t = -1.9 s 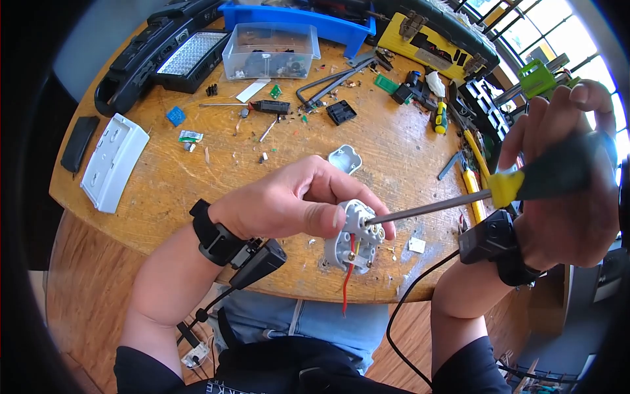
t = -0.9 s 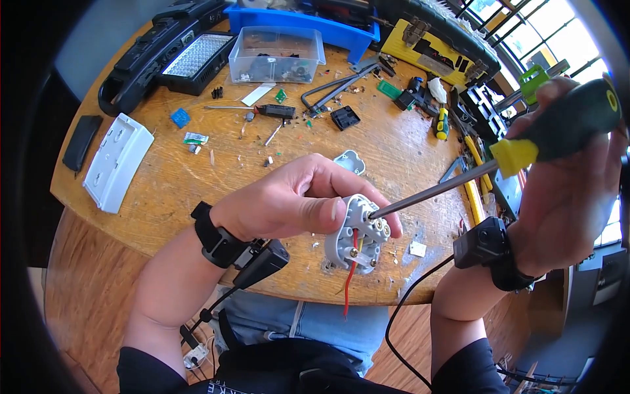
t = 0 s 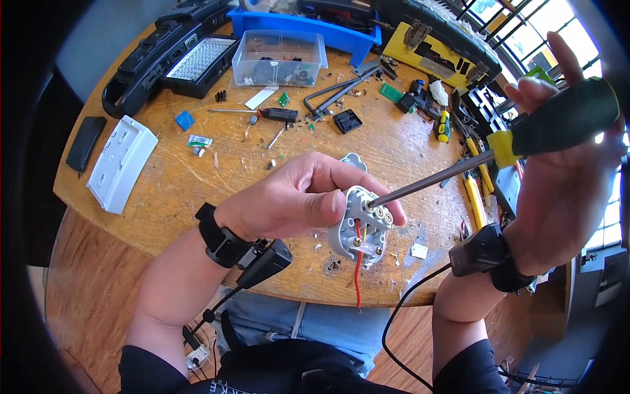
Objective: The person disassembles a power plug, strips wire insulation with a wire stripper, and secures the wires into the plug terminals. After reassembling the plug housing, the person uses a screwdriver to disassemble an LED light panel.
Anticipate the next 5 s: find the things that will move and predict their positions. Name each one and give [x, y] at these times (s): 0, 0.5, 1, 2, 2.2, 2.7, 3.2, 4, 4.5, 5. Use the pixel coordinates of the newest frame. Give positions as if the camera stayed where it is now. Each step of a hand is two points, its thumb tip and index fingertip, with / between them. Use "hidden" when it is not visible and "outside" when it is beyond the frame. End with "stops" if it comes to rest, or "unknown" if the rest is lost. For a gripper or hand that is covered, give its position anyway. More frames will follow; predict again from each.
gray power plug with red and yellow wires: [361, 227] [362, 225] [365, 218] [343, 176] [343, 176] [347, 178] [348, 180] [352, 181] [357, 178] [357, 178]
large green and yellow screwdriver: [502, 151] [502, 148] [534, 134] [450, 265] [442, 269] [438, 268] [434, 271] [435, 270] [429, 273] [429, 271]
left hand: [340, 207]/[390, 218] [339, 207]/[392, 214] [337, 202]/[396, 199] [284, 179]/[376, 130] [284, 179]/[374, 131] [294, 181]/[381, 141] [297, 190]/[377, 138] [303, 190]/[375, 136] [311, 196]/[375, 127] [315, 194]/[377, 131]
right hand: [606, 125]/[583, 69] [592, 110]/[572, 62] unknown

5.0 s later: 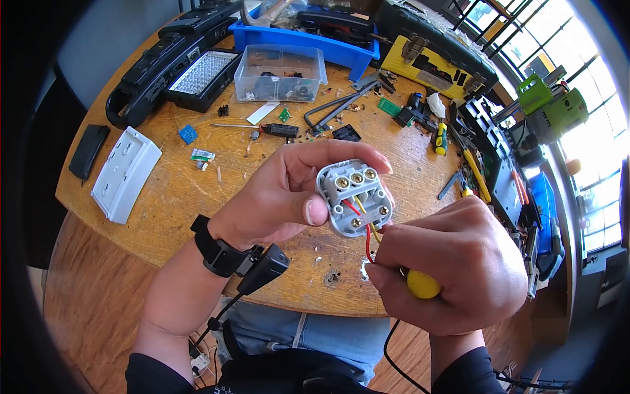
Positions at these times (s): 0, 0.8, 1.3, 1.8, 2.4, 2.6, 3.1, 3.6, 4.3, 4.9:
gray power plug with red and yellow wires: [354, 198] [351, 187] [351, 209] [354, 240] [354, 246] [355, 245] [355, 247] [348, 244] [352, 245] [354, 232]
large green and yellow screwdriver: [422, 283] [430, 280] [518, 206] [554, 177] [515, 205] [518, 201] [510, 202] [510, 205] [501, 214] [497, 197]
left hand: [316, 216]/[374, 151] [311, 201]/[372, 138] [309, 200]/[388, 174] [324, 230]/[394, 221] [330, 234]/[392, 223] [327, 234]/[391, 225] [340, 234]/[395, 227] [324, 218]/[391, 234] [338, 228]/[387, 234] [341, 208]/[387, 220]
right hand: [385, 271]/[399, 271] [375, 286]/[399, 269] [532, 266]/[540, 165] unknown

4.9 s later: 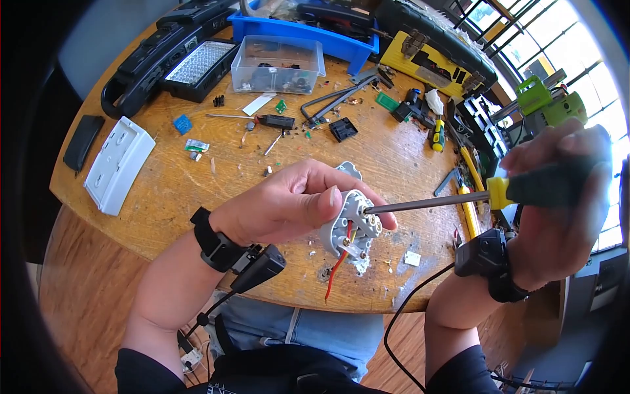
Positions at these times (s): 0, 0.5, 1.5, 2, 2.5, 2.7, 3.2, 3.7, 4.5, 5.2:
gray power plug with red and yellow wires: [351, 226] [350, 231] [356, 186] [354, 210] [352, 228] [350, 229] [354, 240] [355, 235] stops
large green and yellow screwdriver: [498, 193] [503, 188] [552, 152] [554, 194] [520, 187] [517, 186] [496, 205] [497, 200] [504, 190] [498, 190]
left hand: [339, 199]/[385, 214] [338, 203]/[384, 217] [325, 191]/[380, 145] [316, 204]/[385, 178] [321, 214]/[383, 202] [318, 215]/[382, 206] [346, 232]/[384, 219] [342, 216]/[383, 214] [344, 208]/[383, 216] [351, 216]/[382, 214]
right hand: [606, 167]/[567, 113] [605, 142]/[562, 87] [618, 172]/[581, 95] unknown

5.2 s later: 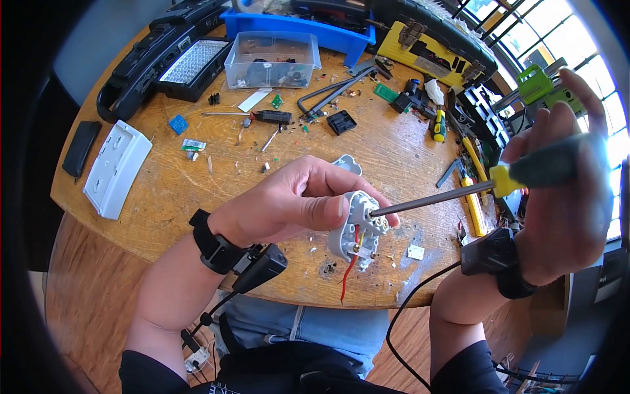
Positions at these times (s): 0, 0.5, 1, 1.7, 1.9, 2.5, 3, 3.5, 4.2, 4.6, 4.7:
gray power plug with red and yellow wires: [356, 229] [360, 222] [345, 180] [331, 164] [333, 164] [337, 167] [337, 168] [345, 184] [357, 232] [359, 236] [360, 240]
large green and yellow screwdriver: [503, 181] [509, 178] [536, 189] [463, 247] [456, 255] [450, 254] [485, 245] [502, 177] [532, 190] [521, 198] [520, 200]
left hand: [346, 213]/[383, 208] [344, 205]/[387, 198] [293, 187]/[370, 129] [272, 180]/[357, 106] [275, 181]/[357, 106] [286, 187]/[364, 112] [280, 181]/[366, 113] [291, 180]/[382, 140] [328, 221]/[394, 206] [336, 227]/[397, 213] [336, 229]/[393, 216]
right hand: [597, 133]/[550, 68] [605, 154]/[555, 82] [594, 127]/[562, 122] [410, 244]/[424, 233] [397, 242]/[424, 241] [394, 243]/[422, 242] [400, 328]/[459, 236] [552, 246]/[569, 130] [601, 172]/[594, 90] [606, 169]/[596, 92] [604, 166]/[594, 90]

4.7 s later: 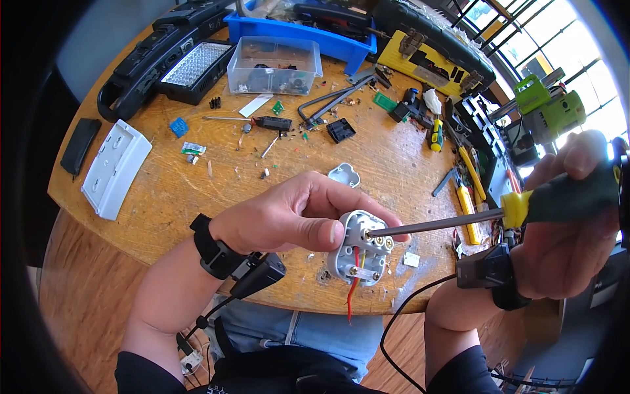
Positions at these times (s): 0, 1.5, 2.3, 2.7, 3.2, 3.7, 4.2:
gray power plug with red and yellow wires: [360, 248] [362, 242] [365, 232] [365, 233] [366, 225] [370, 227] [366, 234]
large green and yellow screwdriver: [514, 211] [506, 190] [507, 178] [501, 171] [496, 176] [499, 155] [488, 169]
left hand: [340, 237]/[391, 225] [347, 227]/[386, 222] [349, 216]/[389, 211] [354, 218]/[389, 211] [352, 210]/[388, 208] [350, 210]/[393, 212] [360, 222]/[389, 216]
right hand: [596, 179]/[590, 105] [600, 191]/[588, 117] [598, 178]/[576, 97] [601, 179]/[583, 106] [603, 184]/[588, 119] [601, 158]/[576, 73] [587, 149]/[573, 85]

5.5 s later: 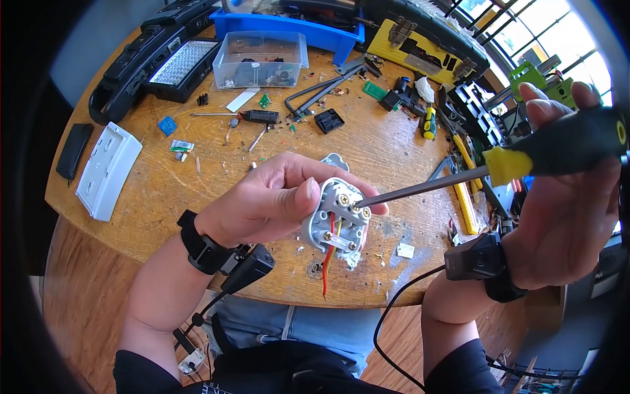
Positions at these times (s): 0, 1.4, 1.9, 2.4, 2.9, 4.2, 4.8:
gray power plug with red and yellow wires: [338, 219] [334, 227] [336, 214] [340, 200] [336, 219] [355, 230] [344, 225]
large green and yellow screwdriver: [503, 165] [495, 180] [494, 168] [489, 166] [503, 186] [520, 199] [512, 200]
left hand: [307, 191]/[372, 195] [310, 200]/[372, 210] [307, 182]/[373, 185] [315, 171]/[372, 183] [305, 184]/[373, 189] [338, 229]/[379, 205] [318, 204]/[373, 203]
right hand: [591, 105]/[579, 54] [587, 119]/[570, 39] [587, 152]/[580, 76] [586, 174]/[584, 97] [589, 184]/[587, 97] [590, 186]/[590, 111] [585, 208]/[589, 126]

